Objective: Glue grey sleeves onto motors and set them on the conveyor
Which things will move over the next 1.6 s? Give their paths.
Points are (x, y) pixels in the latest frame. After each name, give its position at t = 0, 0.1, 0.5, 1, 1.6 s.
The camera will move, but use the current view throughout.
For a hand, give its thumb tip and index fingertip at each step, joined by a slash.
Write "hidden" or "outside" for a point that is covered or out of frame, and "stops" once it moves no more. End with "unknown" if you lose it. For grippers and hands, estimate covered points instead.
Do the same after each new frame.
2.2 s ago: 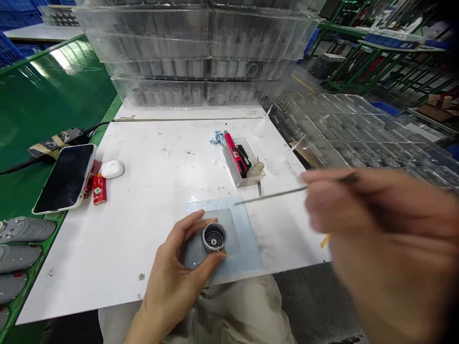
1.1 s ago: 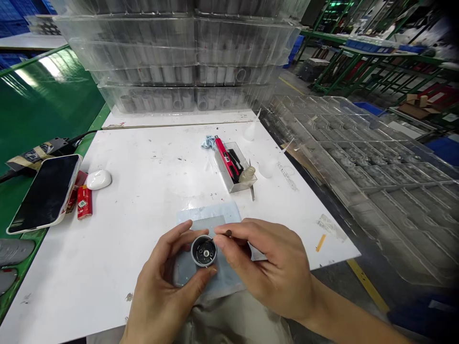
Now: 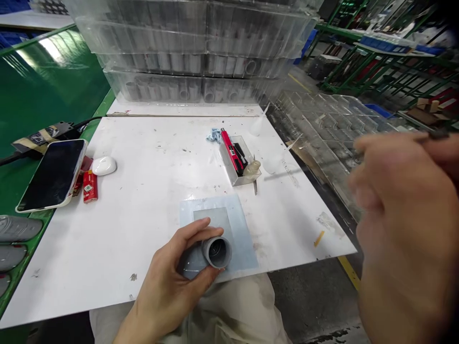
thin metal applicator rod: (300, 216) (310, 215) (236, 241) (234, 244) (323, 175)

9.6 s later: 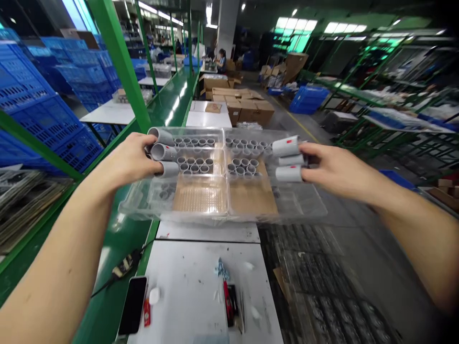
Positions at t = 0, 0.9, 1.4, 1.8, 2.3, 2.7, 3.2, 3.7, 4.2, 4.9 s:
bunch of grey sleeves: (288, 159) (186, 266) (185, 268) (185, 264) stops
bunch of grey sleeves: (186, 166) (186, 166) (186, 166) (186, 166) (191, 164) (191, 165) (191, 167) (184, 162) (177, 271) (170, 299)
bunch of grey sleeves: (249, 167) (249, 167) (249, 167) (249, 167) (246, 166) (248, 167) (246, 168) (251, 165) (225, 266) (202, 275)
right hand: (291, 173)/(281, 157) (179, 273)/(183, 265) (187, 277)/(185, 262) (255, 169)/(251, 171) (245, 171)/(244, 162) (247, 171)/(246, 163) (245, 174)/(245, 170) (249, 168)/(250, 163) (229, 267)/(215, 251) unknown

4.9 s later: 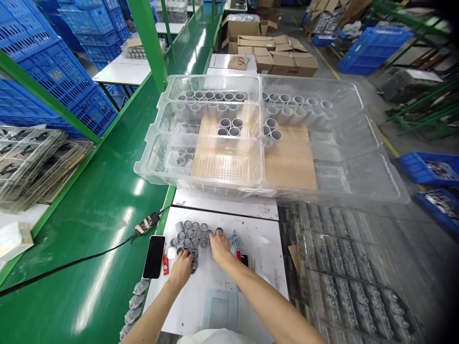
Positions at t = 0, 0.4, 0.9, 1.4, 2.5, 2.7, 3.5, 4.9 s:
bunch of grey sleeves: (221, 243) (212, 243) (217, 238) stops
bunch of grey sleeves: (230, 128) (230, 128) (230, 128) (234, 130) (234, 131) (234, 131) (233, 133) (181, 283)
bunch of grey sleeves: (271, 131) (271, 131) (271, 131) (268, 131) (266, 133) (266, 132) (267, 133) (200, 261)
left hand: (195, 266)/(194, 257) (194, 267)/(194, 256) (237, 137)/(236, 136) (235, 135)/(237, 127) (235, 136)/(236, 128) (235, 138)/(235, 131) (237, 139)/(234, 133) (186, 290)/(185, 281)

